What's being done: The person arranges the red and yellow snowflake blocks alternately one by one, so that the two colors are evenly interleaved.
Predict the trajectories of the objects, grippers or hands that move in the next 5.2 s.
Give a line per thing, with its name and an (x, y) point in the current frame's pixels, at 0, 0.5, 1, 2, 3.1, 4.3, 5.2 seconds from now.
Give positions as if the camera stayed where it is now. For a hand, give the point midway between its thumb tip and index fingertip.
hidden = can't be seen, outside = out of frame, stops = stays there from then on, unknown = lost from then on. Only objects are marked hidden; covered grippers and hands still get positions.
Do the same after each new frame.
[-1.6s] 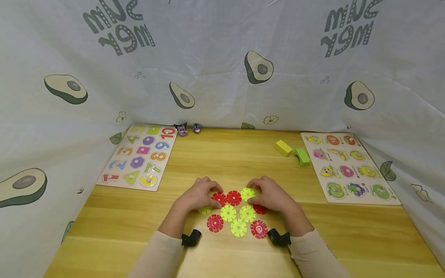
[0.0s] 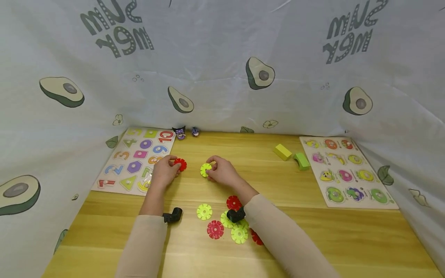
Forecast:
yellow snowflake block: (206, 170) (194, 164) (193, 164) (190, 163) stops
red snowflake block: (216, 229) (216, 229) (216, 229) (216, 229) (216, 229) (211, 221) (205, 165)
left hand: (186, 162) (181, 161) (180, 164) (188, 162) (199, 162) stops
right hand: (213, 169) (202, 163) (203, 165) (200, 162) (223, 230) (221, 224) (214, 164)

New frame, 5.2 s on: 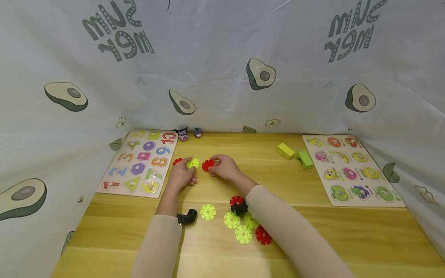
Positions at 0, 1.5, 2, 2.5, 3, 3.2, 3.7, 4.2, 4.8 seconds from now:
yellow snowflake block: (208, 212) (208, 212) (209, 213) (210, 213) (207, 210) (212, 192) (225, 164) (222, 163) (220, 165)
left hand: (201, 163) (214, 165) stops
right hand: (216, 165) (219, 189) (216, 215) (218, 215) (216, 207) (222, 190) (235, 164) (232, 165) (230, 167)

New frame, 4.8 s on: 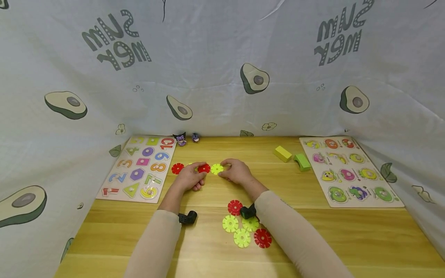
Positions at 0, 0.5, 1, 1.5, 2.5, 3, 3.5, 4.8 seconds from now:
red snowflake block: (235, 207) (235, 207) (235, 207) (235, 207) (237, 205) (235, 195) (232, 169) (230, 170)
left hand: (214, 169) (216, 170) (228, 170) stops
right hand: (227, 170) (230, 172) (241, 193) (246, 206) (246, 206) (244, 192) (241, 169) (244, 183)

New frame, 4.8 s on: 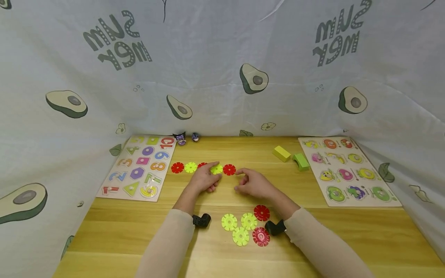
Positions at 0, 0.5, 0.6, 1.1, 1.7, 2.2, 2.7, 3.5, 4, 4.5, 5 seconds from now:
yellow snowflake block: (229, 222) (229, 222) (229, 222) (229, 222) (230, 222) (234, 197) (244, 171) stops
left hand: (229, 170) (240, 170) (240, 170) (239, 169) (240, 170) (239, 170) (239, 170) (240, 170) (239, 170) (242, 172) (252, 172)
right hand: (243, 183) (239, 212) (236, 217) (235, 224) (236, 223) (242, 195) (252, 169) (256, 172) (254, 172) (259, 177) (265, 204)

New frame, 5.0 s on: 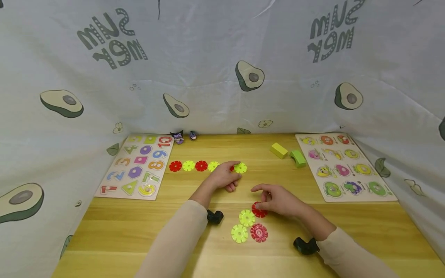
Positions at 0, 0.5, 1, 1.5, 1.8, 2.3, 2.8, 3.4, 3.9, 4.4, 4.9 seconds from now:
red snowflake block: (259, 209) (260, 209) (260, 209) (258, 199) (257, 177) (254, 169) stops
left hand: (249, 169) (251, 168) (250, 168) (251, 168) (251, 168) (250, 168) (250, 168) (256, 170) (264, 170) stops
right hand: (262, 200) (269, 211) (271, 213) (269, 196) (268, 175) (267, 169) (266, 170) (260, 201) (248, 234) stops

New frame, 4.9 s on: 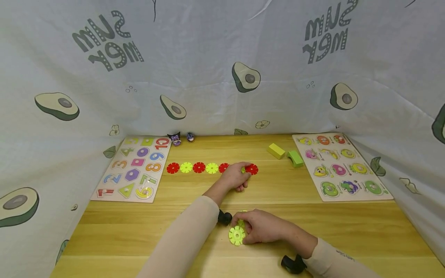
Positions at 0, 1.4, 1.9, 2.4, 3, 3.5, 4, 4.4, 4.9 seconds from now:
yellow snowflake block: (237, 236) (265, 177) (267, 170) stops
left hand: (261, 170) (261, 170) (261, 170) (261, 170) (261, 171) (265, 173) (274, 174) stops
right hand: (247, 238) (276, 176) (277, 171) (277, 172) (279, 175) (275, 199) (263, 224) (265, 235) (266, 235)

